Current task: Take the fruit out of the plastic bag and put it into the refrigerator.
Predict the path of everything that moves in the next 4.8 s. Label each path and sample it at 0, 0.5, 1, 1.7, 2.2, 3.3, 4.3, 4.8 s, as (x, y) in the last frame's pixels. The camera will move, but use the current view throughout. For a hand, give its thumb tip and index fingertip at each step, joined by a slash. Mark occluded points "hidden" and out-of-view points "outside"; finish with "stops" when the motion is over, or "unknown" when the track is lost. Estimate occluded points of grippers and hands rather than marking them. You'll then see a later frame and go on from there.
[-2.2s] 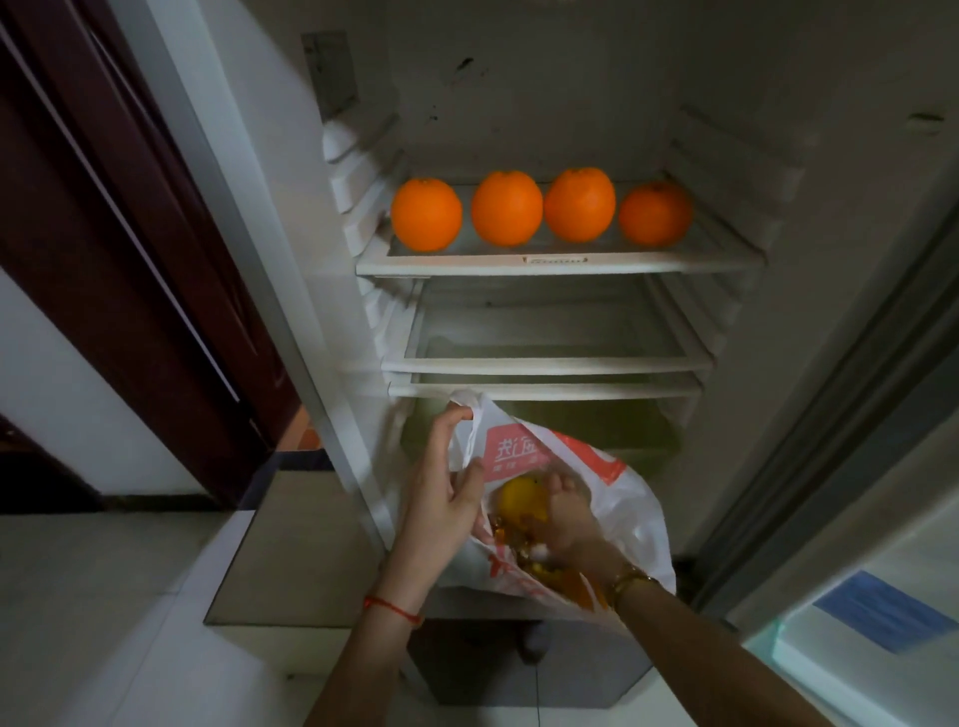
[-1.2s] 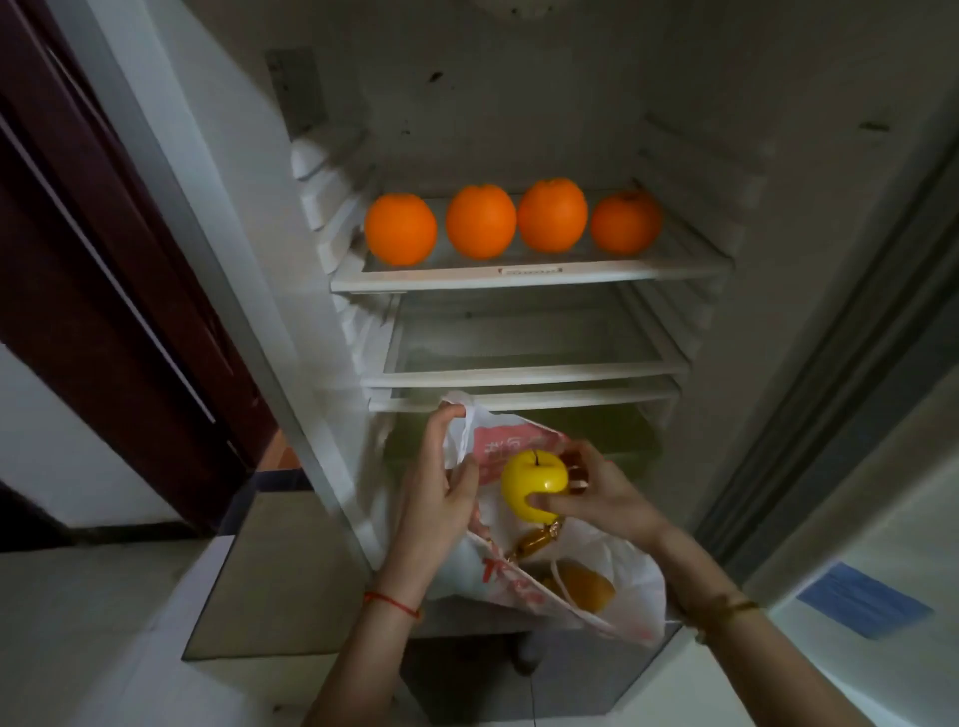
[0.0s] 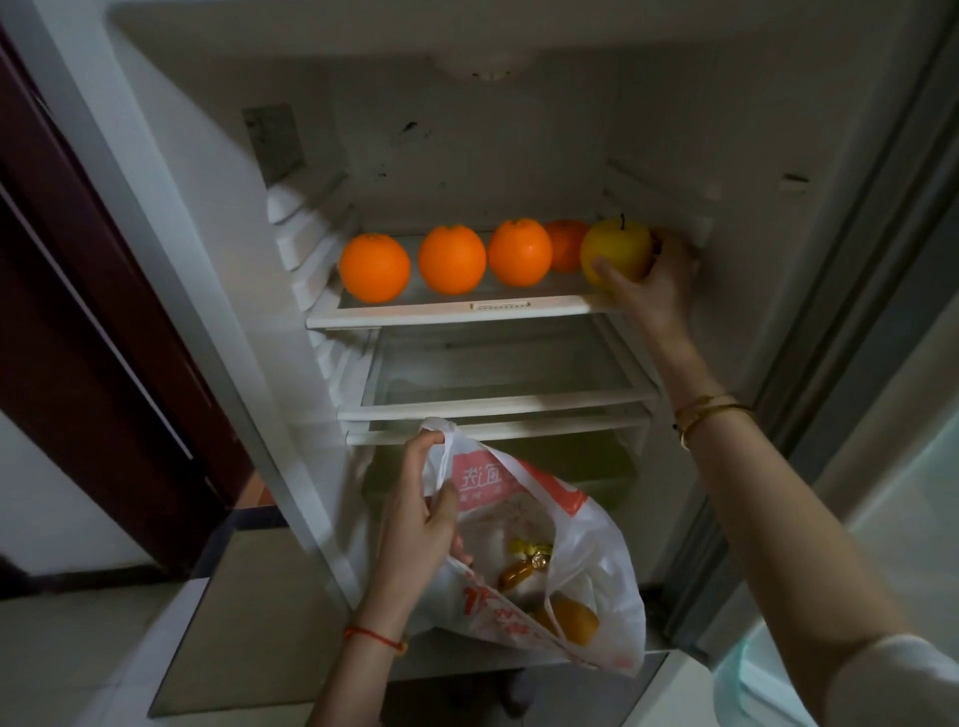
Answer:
white plastic bag with red print: (532, 555) (529, 565) (521, 577) (508, 581) (499, 567) (496, 563) (494, 561) (499, 568)
small yellow mango: (568, 619) (568, 619) (558, 633) (486, 531) (419, 382) (400, 363) stops
left hand: (456, 480)/(445, 435) (443, 502)/(445, 456) (432, 536)/(429, 490) (413, 523)/(411, 479) (403, 509)/(404, 463) (395, 509)/(396, 465) (384, 540)/(385, 494) (392, 533)/(389, 489)
right hand: (596, 263)/(644, 242) (533, 473)/(537, 494) (525, 608)/(510, 587) (495, 532)/(489, 513) (418, 375)/(434, 385) (472, 394)/(470, 423) (405, 611)/(414, 588) (437, 585)/(454, 542)

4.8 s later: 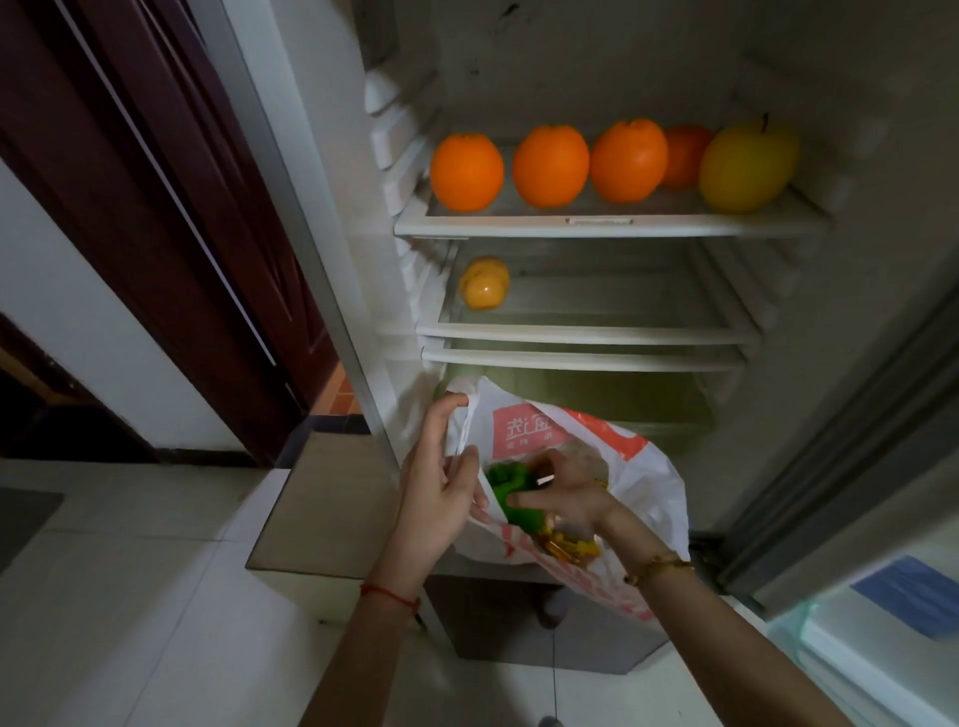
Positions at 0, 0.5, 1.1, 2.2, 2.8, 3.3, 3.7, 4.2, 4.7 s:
green bell pepper: (515, 495) (576, 353) (552, 276) stops
red bell pepper: (515, 497) (515, 497) (515, 497) (515, 497) (498, 502) (590, 384) (630, 279) (616, 287) (616, 287)
left hand: (472, 447)/(473, 404) (492, 440)/(494, 393) (481, 432)/(483, 386) (476, 450)/(478, 407) (464, 456)/(468, 407) (502, 432)/(505, 384) (518, 429)/(522, 378) (503, 435)/(506, 389) (486, 464)/(493, 420)
right hand: (505, 503)/(521, 467) (584, 364)/(600, 336) (546, 281)/(579, 257) (515, 497)/(527, 486) (483, 523)/(492, 487) (579, 426)/(599, 358) (606, 305)/(657, 257) (630, 304)/(671, 286) (545, 502)/(550, 495)

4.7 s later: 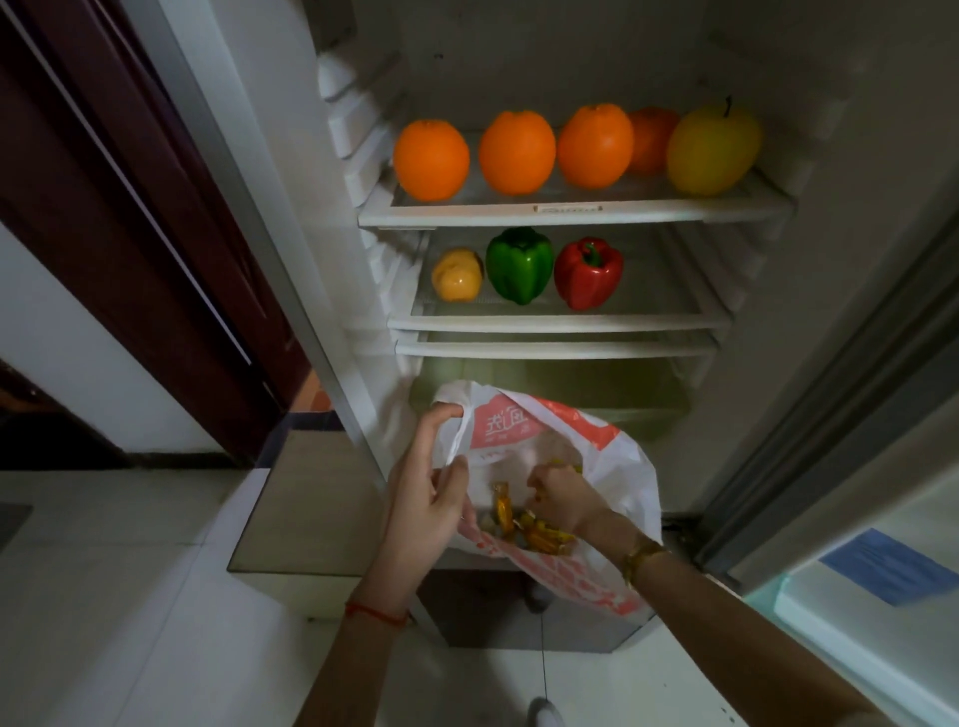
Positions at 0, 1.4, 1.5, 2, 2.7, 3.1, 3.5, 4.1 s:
white plastic bag with red print: (551, 492) (544, 484) (544, 482) (533, 477) (564, 500) (569, 512) (585, 509) (576, 519)
bunch of gold-wrapped candies: (517, 522) (501, 509) (499, 508) (496, 497) (584, 492) (823, 620) (875, 653) (797, 625)
left hand: (459, 458)/(464, 413) (449, 469)/(454, 423) (444, 468)/(451, 421) (445, 457)/(450, 416) (553, 450)/(560, 397) (613, 457)/(627, 404) (618, 451)/(640, 404) (596, 455)/(596, 409)
right hand: (523, 491)/(529, 484) (506, 489)/(517, 495) (497, 499)/(512, 500) (485, 512)/(531, 476) (578, 486)/(601, 480) (803, 604)/(835, 606) (848, 643)/(848, 656) (780, 630)/(803, 642)

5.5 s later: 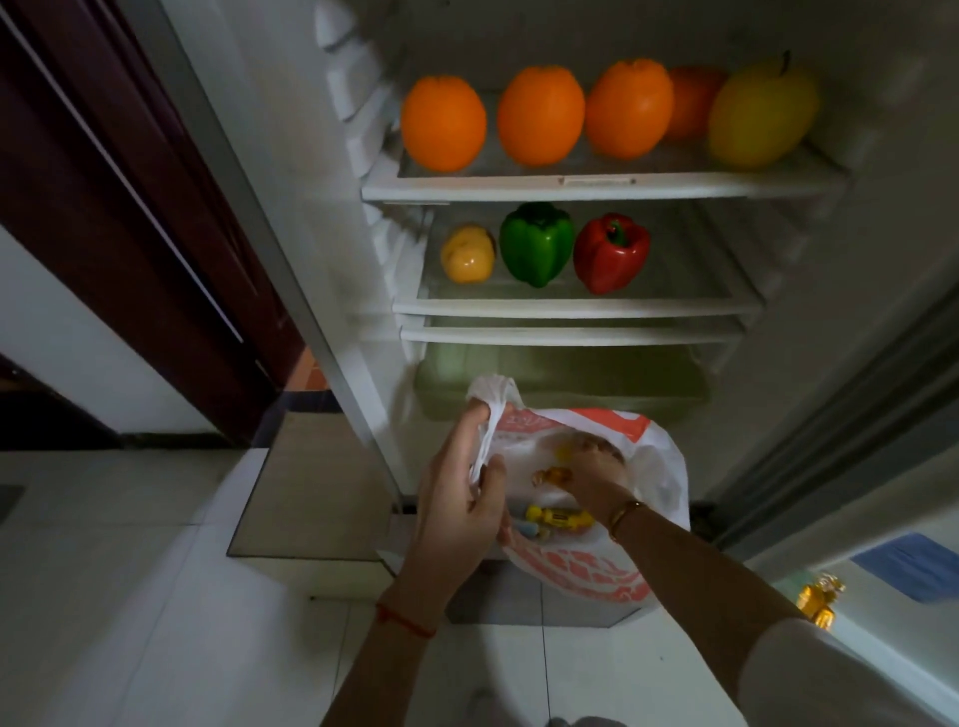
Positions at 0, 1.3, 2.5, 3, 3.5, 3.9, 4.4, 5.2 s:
white plastic bag with red print: (581, 495) (601, 515) (624, 532) (603, 518) (580, 498) (572, 489) (572, 501) (599, 522)
bunch of gold and yellow candies: (560, 468) (684, 527) (852, 651) (841, 640) stops
bunch of yellow and blue candies: (551, 520) (551, 520) (551, 520) (551, 520) (530, 525) (511, 510) (505, 526) (537, 498)
left hand: (500, 450)/(498, 394) (627, 460)/(641, 414) (654, 464)/(636, 412) (519, 468)/(547, 425) (489, 477)/(497, 420) (479, 468)/(481, 412) (470, 477)/(471, 426) (521, 480)/(537, 428)
right hand: (548, 470)/(579, 437) (681, 524)/(689, 524) (880, 632)/(886, 656) (592, 510)/(589, 506) (560, 511)/(562, 524) (513, 507)/(520, 505) (505, 526)/(509, 511) (535, 517)/(550, 503)

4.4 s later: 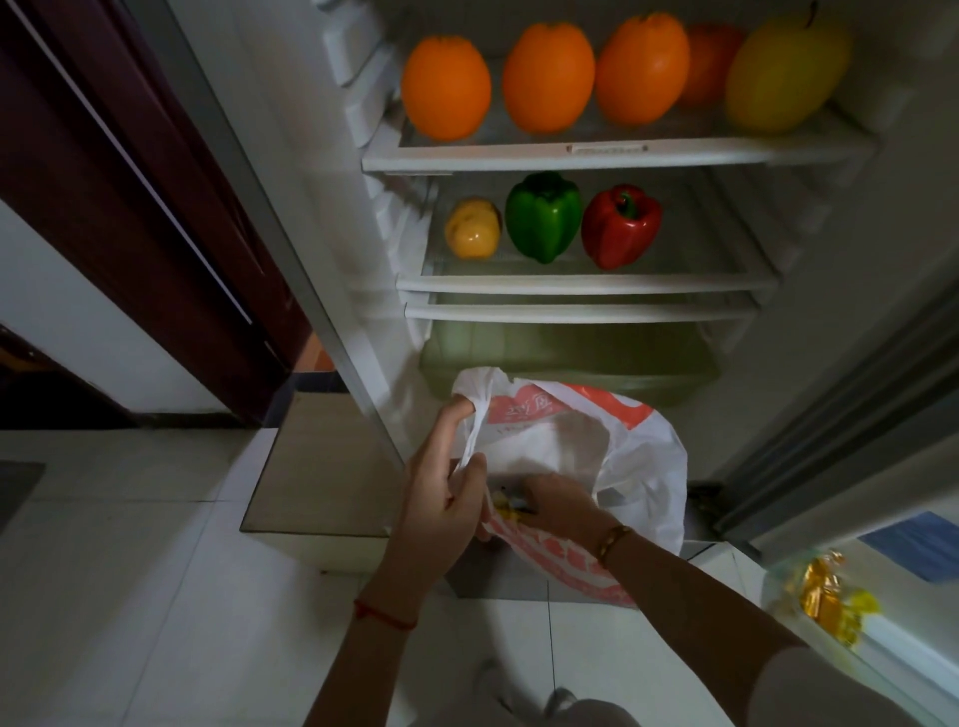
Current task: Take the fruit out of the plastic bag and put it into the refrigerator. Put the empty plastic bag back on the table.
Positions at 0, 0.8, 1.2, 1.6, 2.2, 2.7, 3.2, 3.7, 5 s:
white plastic bag with red print: (577, 477) (593, 486) (624, 486) (669, 503) (665, 505) (653, 526) (632, 623) outside outside
bunch of yellow and blue candies: (511, 504) (543, 477) (706, 521) (917, 640) (866, 616) (858, 637) stops
left hand: (474, 453)/(475, 402) (525, 456)/(542, 403) (649, 457)/(679, 395) (738, 491)/(764, 416) (714, 497)/(739, 427) (675, 524)/(688, 458) (649, 673)/(698, 631) outside unknown
right hand: (511, 503)/(515, 489) (540, 495)/(556, 481) (699, 524)/(702, 529) (904, 640)/(941, 697) (839, 605)/(872, 652) (683, 616)/(694, 559) outside outside unknown

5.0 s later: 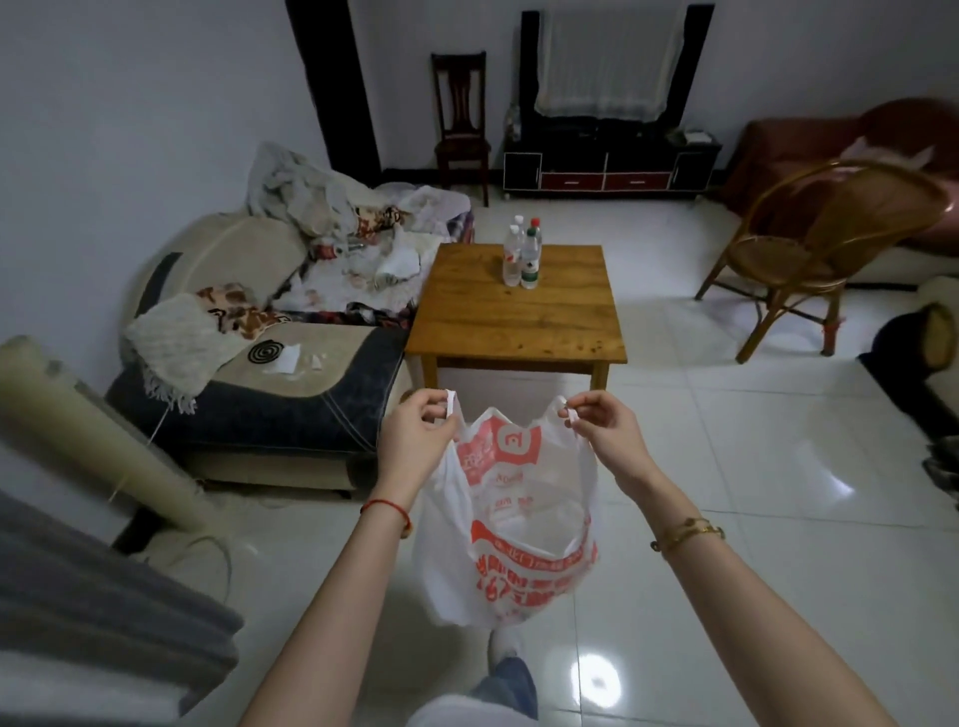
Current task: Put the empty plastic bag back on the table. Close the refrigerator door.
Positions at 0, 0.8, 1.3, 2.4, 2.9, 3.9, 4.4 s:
white plastic bag with red print: (509, 510) (519, 320) (522, 303) (508, 297) stops
left hand: (457, 413)/(450, 396) (480, 219)/(487, 202) (497, 215)/(490, 201) (406, 227)/(393, 216) (394, 306)/(368, 292) outside outside
right hand: (571, 421)/(569, 407) (562, 219)/(559, 204) (557, 213)/(551, 205) (460, 204)/(452, 191) (426, 246)/(405, 233) (387, 506)/(337, 493) (97, 629)/(18, 589)

